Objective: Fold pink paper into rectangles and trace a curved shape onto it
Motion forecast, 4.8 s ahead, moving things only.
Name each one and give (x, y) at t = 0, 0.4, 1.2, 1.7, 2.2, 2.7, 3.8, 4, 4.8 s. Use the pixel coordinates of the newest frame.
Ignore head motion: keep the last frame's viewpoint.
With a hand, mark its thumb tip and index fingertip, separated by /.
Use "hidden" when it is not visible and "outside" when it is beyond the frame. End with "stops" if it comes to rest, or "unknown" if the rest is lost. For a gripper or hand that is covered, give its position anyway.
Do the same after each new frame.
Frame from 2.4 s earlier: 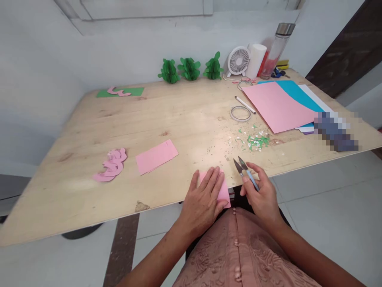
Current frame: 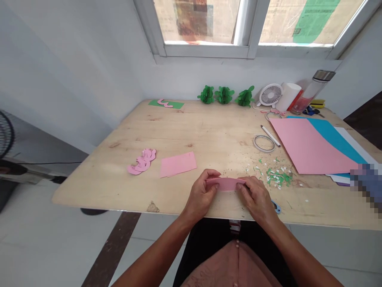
blue thread snips: (276, 207) (276, 207) (276, 207) (276, 207) (276, 207) (276, 207) (276, 207) (276, 207) (275, 192)
pink paper rectangle: (226, 184) (220, 188) (184, 177) (182, 177) (182, 177) (197, 167) (197, 174) (197, 176) (200, 175)
pink paper rectangle: (178, 164) (178, 164) (183, 159) (168, 179) hidden hidden hidden hidden hidden
left hand: (219, 184)/(219, 177) (206, 180)/(206, 182) (179, 159)/(178, 154) (185, 168)/(181, 163) unknown
right hand: (239, 184)/(236, 186) (234, 183)/(238, 195) (197, 170)/(200, 178) (196, 168)/(196, 174) (195, 170)/(196, 172) (204, 169)/(202, 159) (210, 176)/(205, 174) (216, 177)/(211, 171) (279, 201)/(276, 186)

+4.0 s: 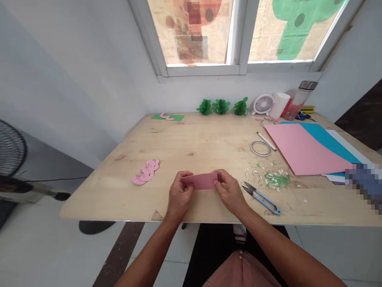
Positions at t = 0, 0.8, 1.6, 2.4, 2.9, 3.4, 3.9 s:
blue thread snips: (261, 199) (273, 193) (333, 195) stops
pink paper rectangle: (200, 182) (203, 181) (225, 188) (223, 179) stops
left hand: (194, 185)/(192, 176) (198, 186)/(194, 174) (218, 192)/(217, 179) (211, 174)/(215, 162) (214, 183)/(217, 183) stops
right hand: (218, 182)/(212, 177) (279, 202)/(275, 187) (236, 214)/(230, 202) (229, 194)/(225, 192) (229, 191)/(225, 193) (231, 188)/(227, 192) (228, 191)/(227, 190)

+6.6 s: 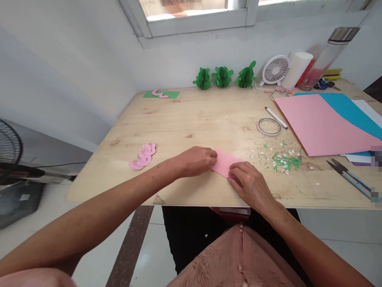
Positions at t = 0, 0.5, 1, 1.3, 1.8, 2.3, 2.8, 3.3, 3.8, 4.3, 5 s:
pink paper rectangle: (225, 163) (226, 164) (226, 164) (226, 163) (225, 163) (224, 163) (221, 167) (210, 188) (209, 187) stops
left hand: (210, 165)/(206, 169) (212, 165)/(208, 169) (212, 166)/(210, 170) (211, 165)/(210, 171) (211, 167)/(211, 171) (210, 166)/(211, 169) (210, 168)/(214, 166) (195, 195)/(201, 194) (142, 169)/(144, 166) (155, 172)/(156, 168) (196, 186)/(194, 177)
right hand: (231, 176)/(229, 179) (230, 177)/(229, 179) (230, 177)/(228, 178) (230, 176)/(228, 178) (230, 176)/(228, 178) (229, 177)/(228, 177) (232, 173)/(228, 177) (226, 198)/(220, 199) (224, 189)/(222, 191) (224, 188)/(222, 191) (225, 186)/(225, 190)

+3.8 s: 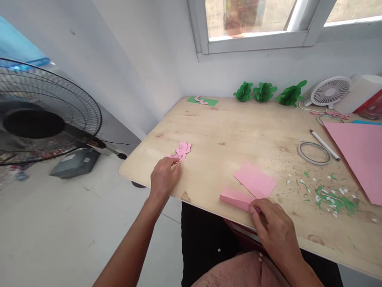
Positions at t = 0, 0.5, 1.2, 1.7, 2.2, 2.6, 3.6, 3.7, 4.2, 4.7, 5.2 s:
left hand: (178, 164)/(180, 162) (189, 170)/(189, 166) (225, 195)/(224, 185) (224, 196)/(225, 187) (233, 222)/(241, 209) (241, 232)/(245, 210) (242, 231)/(246, 208) (242, 230)/(246, 208) stops
right hand: (253, 208)/(250, 209) (253, 207)/(251, 209) (254, 205)/(253, 209) (255, 206)/(256, 212) (254, 205)/(255, 212) (254, 204)/(255, 212) (253, 201)/(256, 211) (253, 200)/(256, 211) (256, 202)/(259, 209) (257, 200)/(259, 209) (261, 204)/(258, 199)

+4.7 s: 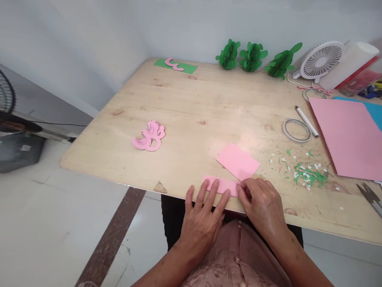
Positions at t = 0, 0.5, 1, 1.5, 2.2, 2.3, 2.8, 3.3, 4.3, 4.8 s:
pink paper rectangle: (222, 186) (224, 186) (225, 186) (224, 185) (222, 186) (222, 187) (218, 187) (219, 187) (221, 187) (230, 185)
curved pink paper template: (154, 141) (154, 141) (154, 141) (154, 141) (154, 141) (154, 141) (149, 143) (151, 142) (155, 136) (182, 159)
left hand: (225, 213)/(229, 193) (223, 211)/(229, 193) (223, 212)/(229, 192) (222, 210)/(229, 192) (190, 210)/(201, 186) (184, 209)/(196, 185) (149, 151)/(151, 147) (149, 145)/(150, 142) (157, 142)/(155, 139) (179, 161)/(176, 152)
right hand: (241, 185)/(243, 193) (245, 190)/(243, 184) (244, 214)/(238, 195) (240, 213)/(234, 195) (242, 213)/(236, 195) (242, 210)/(236, 193) (231, 195)/(226, 183) (232, 195)/(225, 183) (232, 195)/(226, 183) (239, 190)/(233, 183)

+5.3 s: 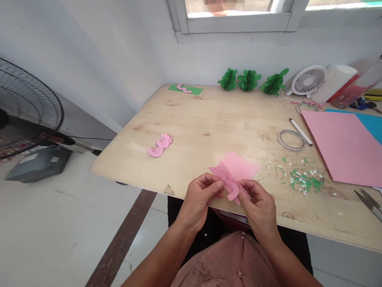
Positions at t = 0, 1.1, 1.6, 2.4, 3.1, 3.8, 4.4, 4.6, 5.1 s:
pink paper rectangle: (227, 179) (239, 198) (240, 196) (240, 195) (241, 194) (240, 194) (240, 195) (240, 195) (239, 201)
curved pink paper template: (229, 183) (237, 196) (238, 196) (238, 195) (239, 195) (238, 194) (238, 195) (238, 195) (237, 200)
left hand: (227, 183)/(221, 184) (239, 193)/(229, 193) (239, 193)/(228, 189) (237, 191)/(233, 194) (237, 195)/(237, 195) (234, 192)/(237, 198) (234, 191)/(236, 199) (235, 192)/(236, 199) (237, 196)/(236, 206)
right hand: (236, 189)/(235, 186) (243, 186)/(239, 197) (245, 187)/(239, 194) (240, 191)/(240, 197) (240, 190)/(240, 191) (239, 190)/(239, 192) (238, 190)/(238, 193) (238, 190)/(239, 194) (238, 186)/(241, 195)

